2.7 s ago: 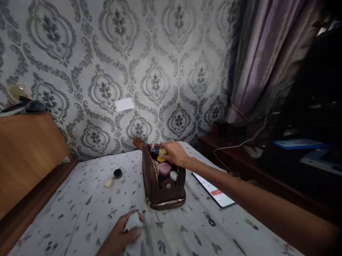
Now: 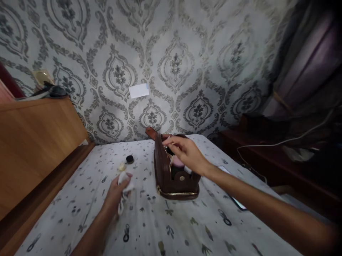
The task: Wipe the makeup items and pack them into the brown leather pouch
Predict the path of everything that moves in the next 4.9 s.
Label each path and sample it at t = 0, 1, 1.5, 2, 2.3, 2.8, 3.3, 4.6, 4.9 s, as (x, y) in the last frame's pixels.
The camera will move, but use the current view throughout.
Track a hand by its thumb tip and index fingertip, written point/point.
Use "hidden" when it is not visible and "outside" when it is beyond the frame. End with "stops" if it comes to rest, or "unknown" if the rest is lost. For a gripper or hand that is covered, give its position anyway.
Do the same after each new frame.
white wipe: (125, 186) (141, 198) (151, 205) (149, 213) (139, 204) (149, 210) (146, 211) (141, 204) (141, 209)
small jar with black lid: (130, 159) hidden hidden (155, 216) (148, 210) (152, 199) (149, 201) (146, 198) (148, 203)
left hand: (131, 175)/(131, 176) (133, 161)/(134, 157) (152, 197)/(152, 190) (152, 203)/(152, 201) (143, 197)/(144, 191) (152, 202)/(153, 193) (148, 201)/(148, 198) (146, 199)/(147, 194) (142, 194)/(146, 195)
right hand: (169, 145)/(161, 146) (150, 213)/(142, 212) (150, 215)/(146, 193) (149, 225)/(144, 197) (143, 228)/(146, 191) (149, 210)/(154, 197) (145, 220)/(149, 198) (150, 204)/(147, 195) (151, 201)/(151, 199)

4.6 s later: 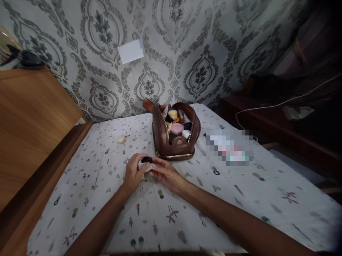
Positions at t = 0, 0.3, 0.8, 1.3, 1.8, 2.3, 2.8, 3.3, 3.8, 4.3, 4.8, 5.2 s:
white wipe: (143, 166) (143, 169) (145, 168) (143, 170) (147, 169) stops
small jar with black lid: (147, 161) (149, 164) (148, 162) (149, 164) (149, 164) (150, 163) (150, 166) (150, 164) (153, 165) (152, 167) (151, 165) (149, 164)
left hand: (147, 161)/(148, 158) (143, 158)/(147, 159) (151, 165)/(149, 157) (144, 159)/(149, 158) (150, 165)/(151, 160) (151, 165)/(153, 159) (144, 160)/(148, 161) (149, 163)/(151, 161) (150, 162)/(154, 162) (148, 161)/(149, 161) (153, 166)/(155, 161) (149, 162)/(149, 160)
right hand: (151, 165)/(148, 158) (152, 162)/(152, 161) (154, 162)/(152, 159) (153, 163)/(149, 155) (152, 163)/(149, 160) (154, 161)/(151, 160) (153, 166)/(152, 164) (154, 165)/(153, 163) (153, 168)/(151, 160) (153, 169)/(152, 164) (154, 167)/(152, 160) (153, 167)/(153, 163)

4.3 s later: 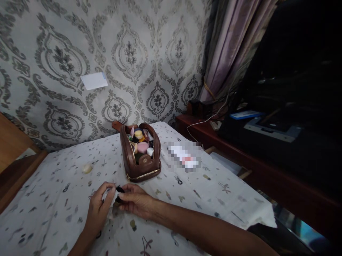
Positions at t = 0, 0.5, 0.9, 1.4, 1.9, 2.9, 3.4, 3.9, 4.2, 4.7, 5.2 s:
white wipe: (111, 201) (115, 201) (112, 200) (110, 203) (111, 199) (120, 206) (119, 203) (121, 203) (119, 204) (106, 198) (107, 197)
small jar with black lid: (119, 193) (118, 191) (116, 191) (120, 188) (118, 191) (126, 169) (145, 136) (141, 137) stops
small jar with pale yellow lid: (87, 168) (87, 168) (87, 168) (87, 168) (87, 168) (87, 168) (87, 168) (87, 168) (87, 168) (87, 168) (96, 175)
left hand: (115, 187)/(117, 187) (120, 192)/(124, 185) (115, 189)/(117, 186) (113, 186)/(120, 185) (123, 197)/(118, 186) (119, 201)/(127, 196) (124, 199)/(130, 199) (126, 201)/(132, 200) (125, 199)/(131, 201) (108, 183)/(112, 182) (91, 167)/(93, 161)
right hand: (119, 196)/(121, 190) (120, 193)/(120, 185) (119, 194)/(121, 189) (121, 188)/(119, 182) (117, 190)/(116, 186) (126, 177)/(122, 160) (143, 140)/(142, 135) (138, 139)/(139, 135) (140, 135)/(142, 136) (104, 199)/(124, 202) (108, 193)/(117, 207)

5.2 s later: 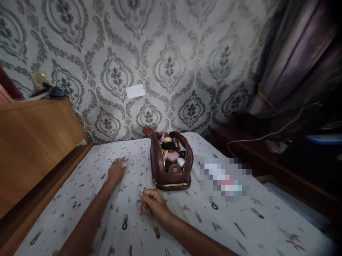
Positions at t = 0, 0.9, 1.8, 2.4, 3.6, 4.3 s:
small jar with pale yellow lid: (126, 172) (143, 190) (143, 190) (140, 190) (141, 190) hidden
left hand: (123, 164)/(125, 159) (140, 189)/(144, 180) (142, 187)/(143, 184) (138, 179)/(136, 186) (140, 181)/(137, 188) (142, 186)/(149, 184)
right hand: (139, 191)/(144, 207) (147, 186)/(146, 192) (141, 194)/(144, 188) (137, 196)/(140, 185) (137, 194)/(141, 188) (140, 199)/(140, 189)

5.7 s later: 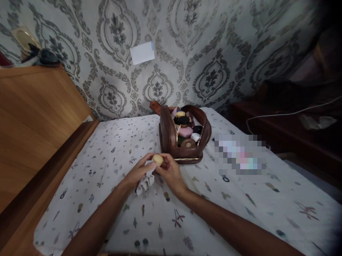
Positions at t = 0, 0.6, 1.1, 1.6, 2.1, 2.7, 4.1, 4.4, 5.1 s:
white wipe: (145, 181) (145, 176) (140, 176) (138, 176) (147, 168) (142, 166) (140, 180) stops
small jar with pale yellow lid: (158, 159) (154, 161) (151, 167) (151, 165) (151, 164) (151, 162) (150, 171) (151, 169) (154, 164)
left hand: (158, 162)/(160, 157) (155, 158)/(155, 162) (148, 153)/(149, 161) (150, 154)/(147, 162) (156, 163)/(154, 161) (151, 159)/(153, 156) (150, 155)/(149, 161) unknown
right hand: (152, 166)/(158, 157) (152, 168)/(154, 155) (147, 173)/(148, 161) (149, 170)/(152, 162) (155, 161)/(155, 162) (156, 160)/(152, 164) (148, 178)/(146, 167) (148, 178)/(147, 163) (153, 171)/(152, 155)

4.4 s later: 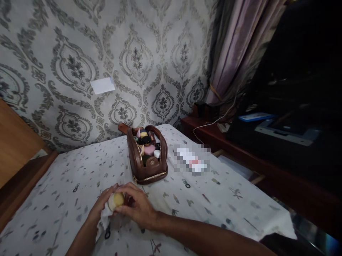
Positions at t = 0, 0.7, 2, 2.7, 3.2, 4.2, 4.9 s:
white wipe: (107, 218) (106, 219) (101, 212) (102, 208) (102, 211) (103, 206) (100, 184)
small jar with pale yellow lid: (116, 201) (119, 194) (151, 147) (148, 148) (147, 152) stops
right hand: (114, 213)/(113, 193) (118, 202)/(116, 184) (152, 149)/(152, 146) (147, 149)/(148, 146) (146, 152)/(150, 153) (148, 149)/(148, 149) (157, 157)/(162, 143)

